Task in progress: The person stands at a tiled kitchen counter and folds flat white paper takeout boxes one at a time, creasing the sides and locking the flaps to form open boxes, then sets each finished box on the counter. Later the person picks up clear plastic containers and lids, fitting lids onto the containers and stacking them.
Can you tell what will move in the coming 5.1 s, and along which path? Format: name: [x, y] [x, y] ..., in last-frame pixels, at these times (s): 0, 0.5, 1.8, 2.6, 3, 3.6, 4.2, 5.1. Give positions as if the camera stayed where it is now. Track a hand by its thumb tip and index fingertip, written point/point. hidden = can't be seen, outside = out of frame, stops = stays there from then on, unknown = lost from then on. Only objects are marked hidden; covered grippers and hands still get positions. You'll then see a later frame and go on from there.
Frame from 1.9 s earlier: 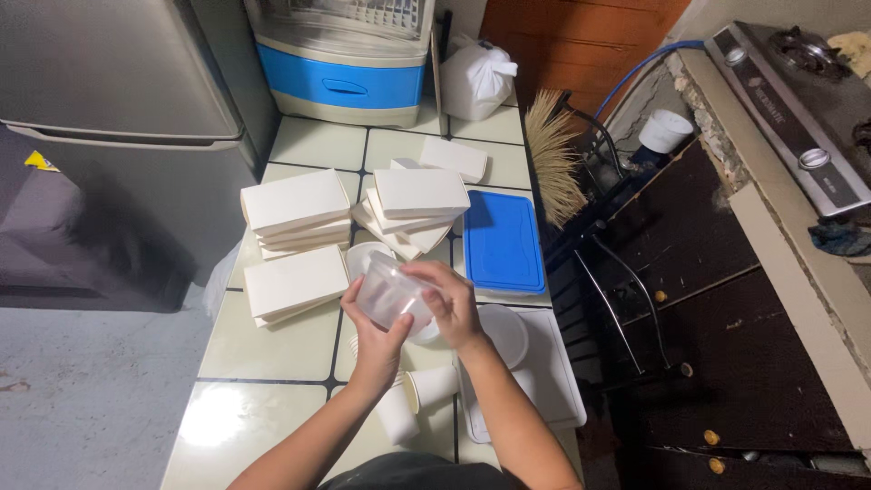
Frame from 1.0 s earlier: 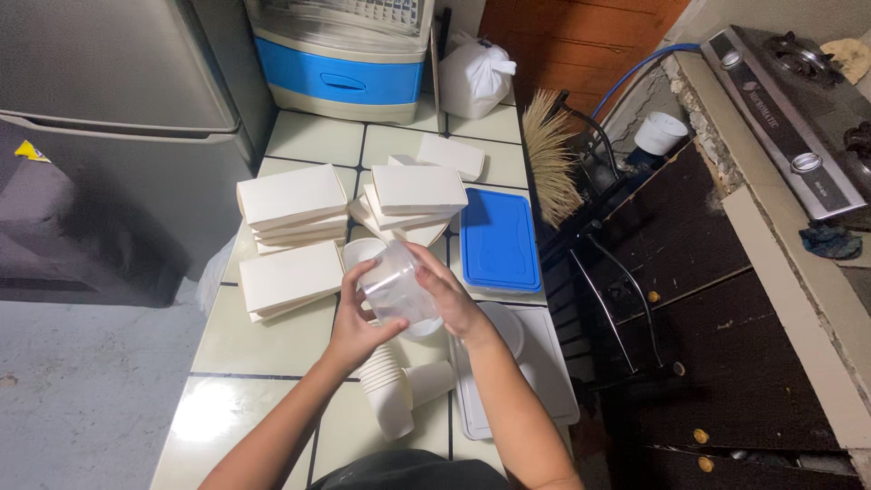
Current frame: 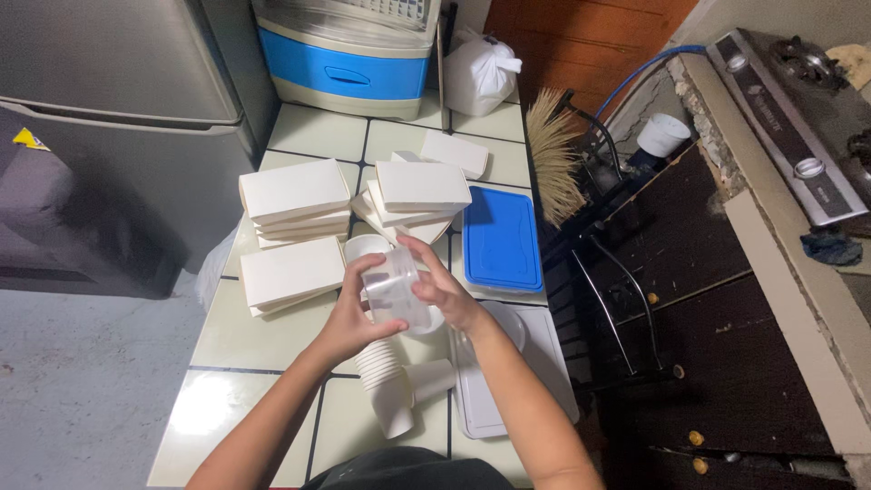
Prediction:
clear round plastic container: [395, 290] [401, 299] [334, 303] [299, 340] [305, 346] stops
clear round plastic container: hidden hidden hidden [416, 302] [420, 299] [400, 303] [396, 308] [416, 311]
clear round plastic lid: [499, 328] [499, 328] [499, 328] [499, 328] [499, 328] [499, 328] [487, 327] [440, 298]
left hand: [404, 327]/[381, 260] [393, 339]/[383, 268] [319, 295]/[335, 280] [289, 339]/[269, 330] [323, 344]/[293, 320] [379, 283]/[385, 267] [377, 290]/[386, 278] [398, 292]/[409, 264]
right hand: [421, 290]/[401, 241] [431, 297]/[406, 254] [401, 283]/[375, 271] [405, 332]/[407, 328] [415, 329]/[416, 332] [446, 314]/[453, 291] [469, 340]/[491, 291] [428, 340]/[426, 262]

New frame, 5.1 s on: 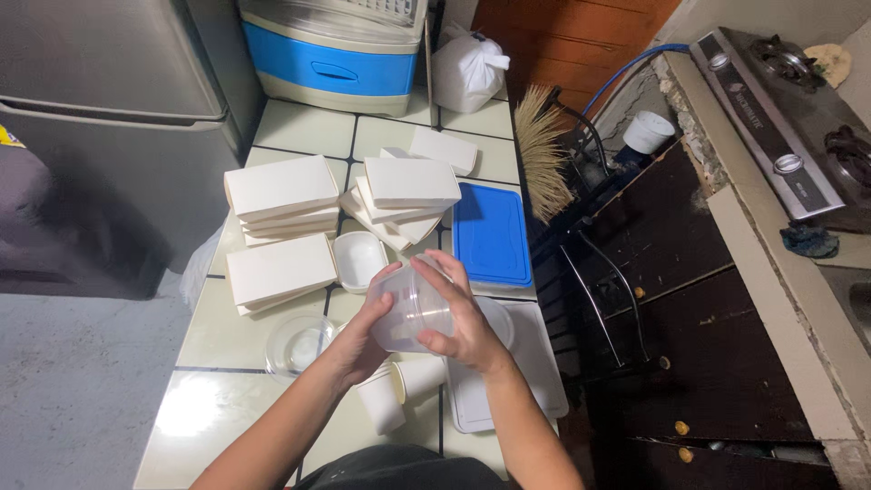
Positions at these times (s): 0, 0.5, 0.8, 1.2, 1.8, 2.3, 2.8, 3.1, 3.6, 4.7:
clear round plastic container: [406, 312] [403, 319] [398, 314] [395, 291] [397, 299] [394, 302] [393, 283] [387, 278] [339, 288] [229, 358]
clear round plastic lid: [430, 299] [425, 308] [414, 302] [406, 267] [398, 272] [394, 278] [393, 256] [391, 250] [338, 262] [225, 353]
left hand: [387, 294]/[398, 264] [385, 300]/[401, 275] [376, 288]/[407, 279] [347, 270]/[390, 266] [390, 332]/[357, 259] [383, 332]/[368, 265] [385, 324]/[350, 244] [377, 317]/[343, 239] [297, 259]/[312, 244] [183, 364]/[170, 351]
right hand: [418, 341]/[416, 262] [422, 349]/[408, 270] [414, 331]/[396, 262] [387, 328]/[409, 274] [401, 334]/[427, 266] [396, 331]/[415, 262] [396, 328]/[433, 244] [398, 324]/[435, 249] [360, 318]/[373, 266] [312, 311]/[314, 312]

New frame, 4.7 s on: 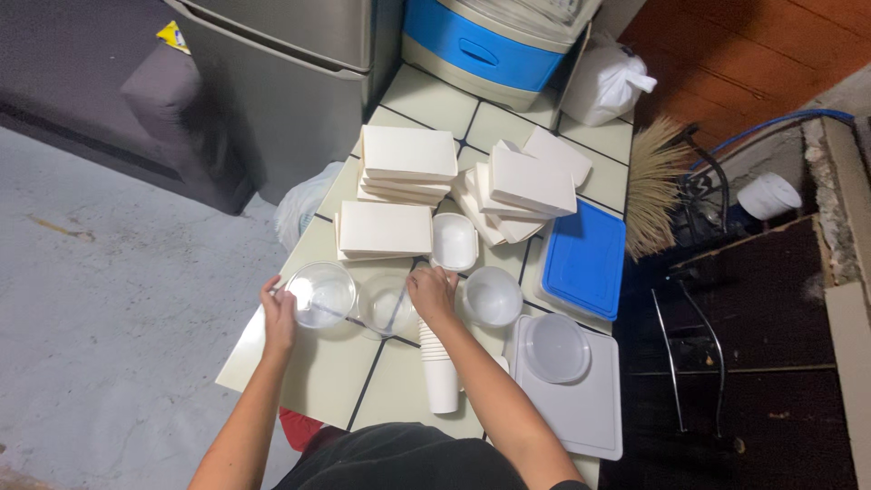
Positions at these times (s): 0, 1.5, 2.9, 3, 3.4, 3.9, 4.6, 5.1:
clear round plastic container: [391, 306] [391, 271] [476, 287] [478, 293] [457, 295] [386, 264] [323, 285] [321, 290]
left hand: [287, 288]/[277, 272] [403, 307]/[361, 238] [433, 253]/[449, 243] [437, 255]/[452, 248] [452, 250]/[450, 250] [358, 229]/[364, 232] [304, 251]/[281, 247] [459, 272]/[446, 264]
right hand: [408, 278]/[408, 280] [469, 260]/[468, 248] [512, 287]/[505, 263] [518, 279]/[500, 263] [496, 285]/[481, 268] [429, 297]/[435, 259] [466, 320]/[491, 262] [494, 306]/[530, 249]

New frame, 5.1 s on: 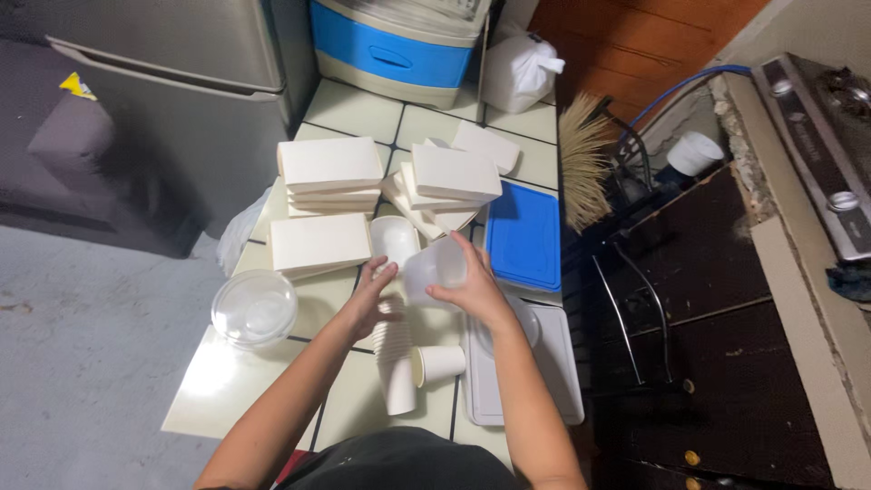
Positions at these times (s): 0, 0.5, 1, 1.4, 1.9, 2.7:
clear round plastic container: hidden [411, 286] [375, 266] [373, 267] [385, 272] [391, 275]
stack of clear plastic containers: [435, 272] [442, 275] [462, 262] [430, 290] [447, 289] [447, 289]
left hand: [392, 268]/[384, 263] [391, 265]/[417, 269] [337, 256]/[366, 251] [334, 257]/[366, 249] [348, 260]/[378, 255] [355, 260]/[383, 256]
right hand: [429, 293]/[455, 233] [439, 294]/[455, 236] [446, 285]/[479, 231] [410, 320]/[425, 265] [400, 290]/[394, 283] [411, 311]/[410, 294]

